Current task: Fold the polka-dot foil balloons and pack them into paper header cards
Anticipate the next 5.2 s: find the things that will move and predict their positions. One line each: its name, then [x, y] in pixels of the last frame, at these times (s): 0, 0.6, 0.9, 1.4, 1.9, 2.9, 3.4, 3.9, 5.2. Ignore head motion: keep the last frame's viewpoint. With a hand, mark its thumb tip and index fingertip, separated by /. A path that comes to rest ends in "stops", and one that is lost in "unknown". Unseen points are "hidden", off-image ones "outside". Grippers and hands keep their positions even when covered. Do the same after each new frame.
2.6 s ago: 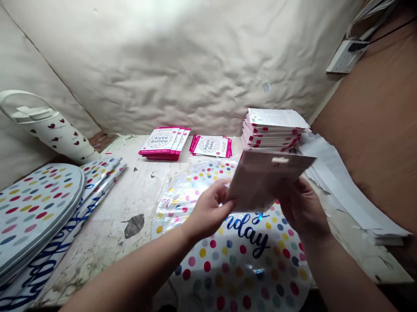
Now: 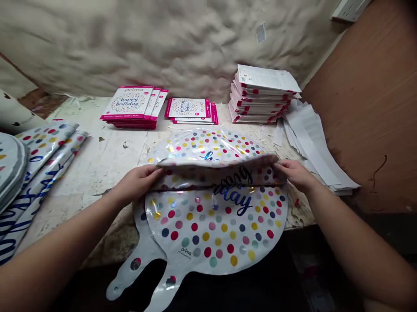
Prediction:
polka-dot foil balloon: [218, 169] [209, 167] [212, 167] [207, 167] [173, 159] [183, 128] [198, 213] [214, 204] [219, 211]
right hand: [272, 169]/[271, 175] [256, 151]/[262, 149] [211, 195]/[214, 173] [275, 173]/[269, 170] [157, 184]/[148, 179] [209, 138]/[209, 140] [234, 227]/[216, 220] [233, 228]/[218, 221] [250, 220]/[237, 217]

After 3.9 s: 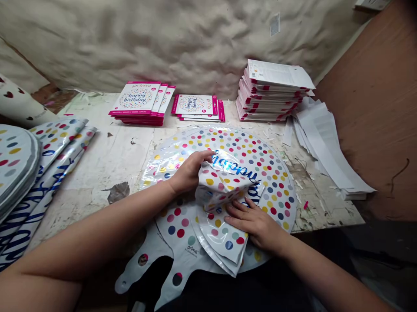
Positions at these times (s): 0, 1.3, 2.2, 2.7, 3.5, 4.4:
polka-dot foil balloon: [223, 204] [222, 207] [220, 189] [213, 188] [224, 220] [223, 184]
left hand: [211, 175]/[215, 158] [234, 197]/[239, 177] [217, 213]/[225, 186] [229, 235]/[227, 202] [209, 220]/[226, 211] [217, 201]/[217, 181]
right hand: [240, 227]/[225, 220] [258, 220]/[244, 217] [249, 179]/[254, 190] [234, 191]/[236, 169] [242, 218]/[233, 200] [230, 174]/[234, 178]

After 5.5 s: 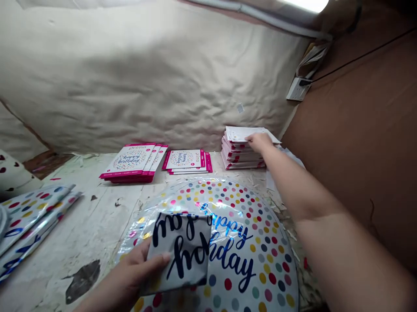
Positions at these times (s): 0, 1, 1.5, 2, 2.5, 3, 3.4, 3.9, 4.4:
polka-dot foil balloon: [179, 251] [260, 218] [257, 234] [250, 207] [226, 224] hidden hidden hidden hidden
pink and white paper card sleeve: [251, 135] [217, 283] [214, 279] [234, 246] [231, 240] outside outside outside [217, 285]
left hand: [175, 253]/[180, 237] [242, 239]/[235, 235] [242, 250]/[237, 245] [233, 232]/[233, 216] [216, 247]/[211, 208] [208, 262]/[206, 274] [211, 283]/[211, 306] [213, 283]/outside outside
right hand: [247, 141]/[245, 136] [268, 223]/[269, 221] [264, 230]/[260, 231] [255, 241]/[249, 223] [236, 243]/[239, 211] [245, 208]/[241, 225] [213, 271]/[209, 272] [218, 265]/[212, 269] [334, 272]/[338, 281]

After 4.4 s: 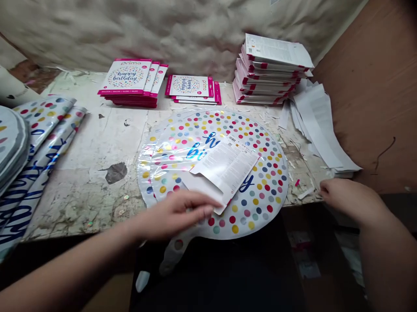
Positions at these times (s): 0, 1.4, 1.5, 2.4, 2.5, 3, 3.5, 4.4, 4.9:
pink and white paper card sleeve: [223, 172] [222, 160] [222, 160] [244, 148] [277, 150] [193, 84] stops
left hand: [213, 217]/[224, 210] [210, 177]/[209, 183] [210, 176]/[206, 181] [210, 172]/[217, 151] [217, 162]/[228, 129] [183, 95]/[190, 93] [210, 117]/[213, 115] [178, 188]/[181, 173] [170, 200]/[190, 195]
right hand: [318, 186]/[319, 192] [222, 191]/[212, 179] [222, 193]/[211, 181] [270, 176]/[274, 158] [272, 157]/[270, 142] [267, 149]/[264, 141] [255, 218]/[242, 206] [242, 197]/[236, 200] [282, 194]/[274, 178]

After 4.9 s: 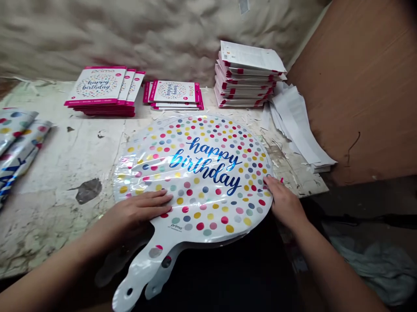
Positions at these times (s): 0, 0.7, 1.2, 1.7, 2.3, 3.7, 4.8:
polka-dot foil balloon: [203, 169] [202, 154] [195, 154] [198, 153] [176, 149] [194, 189] [197, 190]
left hand: [152, 215]/[173, 207] [160, 153]/[159, 144] [184, 189]/[183, 168] [215, 183]/[205, 160] [192, 209]/[189, 193] [179, 165]/[186, 150] [197, 163]/[194, 144]
right hand: [267, 194]/[259, 179] [251, 141]/[256, 147] [217, 156]/[218, 141] [268, 159]/[262, 150] [143, 170]/[134, 166] [203, 212]/[192, 210] [236, 178]/[234, 168]

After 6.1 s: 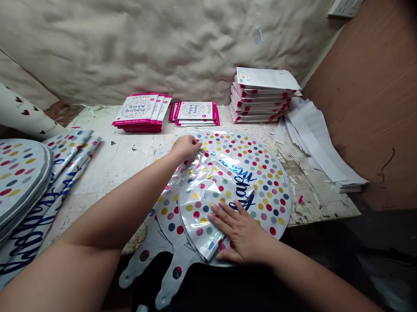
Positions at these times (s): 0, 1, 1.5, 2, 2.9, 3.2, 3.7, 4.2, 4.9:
polka-dot foil balloon: [212, 198] [209, 198] [202, 198] [199, 198] [198, 192] [196, 191] [194, 190] [222, 215] [217, 191]
left hand: [202, 145]/[198, 148] [233, 195]/[242, 180] [229, 194]/[237, 180] [212, 250]/[218, 244] [176, 182]/[179, 169] [205, 224]/[214, 201] [213, 228]/[210, 199] [202, 224]/[222, 213] [205, 196]/[199, 204]
right hand: [219, 260]/[209, 216] [244, 226]/[237, 204] [232, 227]/[224, 224] [238, 238]/[221, 220] [231, 181]/[239, 194] [229, 176]/[235, 188] [228, 200]/[217, 192] [237, 217]/[243, 180] [230, 187]/[233, 194]

